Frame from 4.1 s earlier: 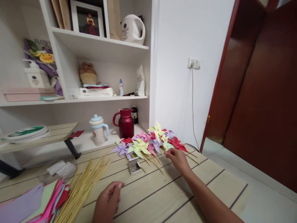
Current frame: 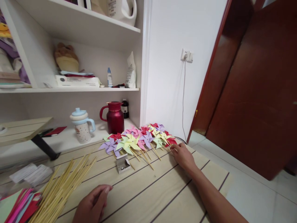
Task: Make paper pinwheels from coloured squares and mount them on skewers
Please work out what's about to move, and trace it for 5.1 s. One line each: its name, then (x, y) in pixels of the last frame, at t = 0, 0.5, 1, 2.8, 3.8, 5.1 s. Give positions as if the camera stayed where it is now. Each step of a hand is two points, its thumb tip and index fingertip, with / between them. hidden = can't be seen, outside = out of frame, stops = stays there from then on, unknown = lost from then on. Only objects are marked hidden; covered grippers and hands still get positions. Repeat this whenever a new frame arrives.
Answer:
lilac paper square: hidden outside outside outside (103, 179) (112, 187)
left hand: (113, 187)/(112, 190) (112, 187)/(112, 191) (109, 186)/(112, 191) outside (93, 191)/(93, 189) (98, 196)/(100, 191)
right hand: (173, 150)/(172, 150) (175, 145)/(175, 142) (145, 176)/(140, 176) outside (119, 182)/(115, 171) (117, 200)/(121, 162)

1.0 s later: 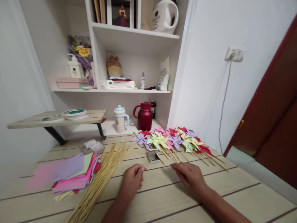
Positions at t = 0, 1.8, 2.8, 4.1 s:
lilac paper square: (71, 166) (66, 166) (137, 162) (143, 170)
left hand: (146, 166)/(147, 172) (50, 161)/(49, 161) (137, 165)/(136, 164) (141, 170)/(140, 168)
right hand: (176, 169)/(170, 168) (146, 192)/(143, 197) (157, 164)/(150, 157) (157, 175)/(156, 151)

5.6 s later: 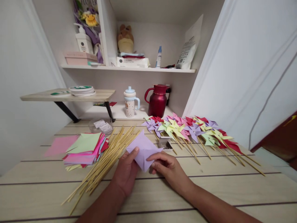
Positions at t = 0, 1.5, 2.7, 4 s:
lilac paper square: (143, 150) (148, 152) (149, 153) (158, 162)
left hand: (138, 146)/(141, 140) (146, 151)/(151, 145) (148, 153)/(154, 155) (159, 168)/(158, 175)
right hand: (150, 163)/(147, 162) (159, 159)/(152, 159) (155, 158)/(155, 163) (169, 150)/(168, 135)

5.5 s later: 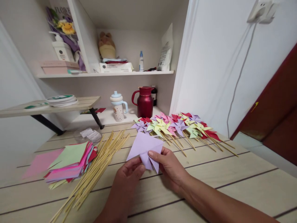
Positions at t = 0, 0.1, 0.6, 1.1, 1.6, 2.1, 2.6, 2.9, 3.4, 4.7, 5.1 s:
lilac paper square: (146, 150) (144, 153) (144, 157) (141, 156) (142, 157) (143, 159) (143, 164) (143, 163) (143, 163) (141, 165) (127, 158)
left hand: (147, 165)/(146, 157) (147, 164)/(147, 160) (142, 161)/(143, 167) (138, 160)/(140, 166) (137, 161)/(139, 166) (139, 162)/(141, 170) (135, 160)/(134, 174) (136, 161)/(135, 175) (138, 161)/(137, 175) (140, 162)/(141, 167) (125, 156)/(130, 159)
right hand: (149, 153)/(146, 149) (147, 156)/(144, 151) (148, 153)/(145, 150) (145, 159)/(143, 157) (146, 157)/(143, 155) (146, 157)/(144, 157) (144, 163)/(141, 162) (144, 161)/(139, 160) (145, 161)/(142, 161) (143, 163)/(139, 164) (147, 155)/(147, 143)

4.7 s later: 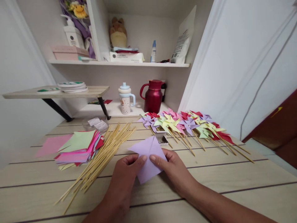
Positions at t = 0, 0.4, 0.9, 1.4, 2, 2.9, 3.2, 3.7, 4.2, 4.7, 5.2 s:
lilac paper square: (149, 158) (135, 149) (135, 150) (139, 152) (139, 149) (143, 151) (143, 151) (142, 149) (149, 154) (149, 155) (134, 146)
left hand: (148, 155)/(148, 160) (134, 147)/(137, 151) (134, 147)/(138, 149) (138, 151)/(142, 155) (139, 152)/(141, 158) (143, 154)/(144, 160) (144, 155)/(145, 162) (142, 152)/(142, 160) (148, 156)/(148, 163) (149, 157)/(147, 164) (133, 146)/(139, 146)
right hand: (152, 156)/(146, 157) (156, 149)/(155, 137) (147, 168)/(140, 158) (145, 166)/(144, 161) (146, 162)/(148, 167) (148, 158)/(155, 167) (147, 158)/(154, 167) (160, 148)/(159, 136) (154, 159)/(149, 152) (152, 160)/(148, 153) (150, 166)/(149, 152)

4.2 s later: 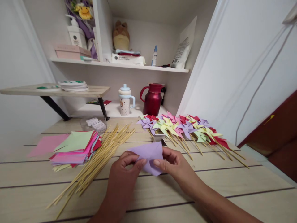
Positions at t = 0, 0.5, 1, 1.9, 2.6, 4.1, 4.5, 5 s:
lilac paper square: (148, 157) (148, 158) (134, 148) (144, 155) (141, 152) (145, 153) (147, 154) (152, 161)
left hand: (147, 159)/(147, 166) (149, 159)/(147, 167) (133, 147)/(138, 148) (143, 154)/(145, 160) (141, 154)/(143, 160) (144, 156)/(145, 163) (144, 155)/(145, 161) (148, 159)/(150, 166)
right hand: (154, 162)/(148, 155) (151, 163)/(147, 156) (150, 169)/(149, 154) (148, 169)/(144, 171) (149, 164)/(151, 172) (154, 157)/(156, 138) (150, 164)/(146, 154) (150, 164)/(147, 158)

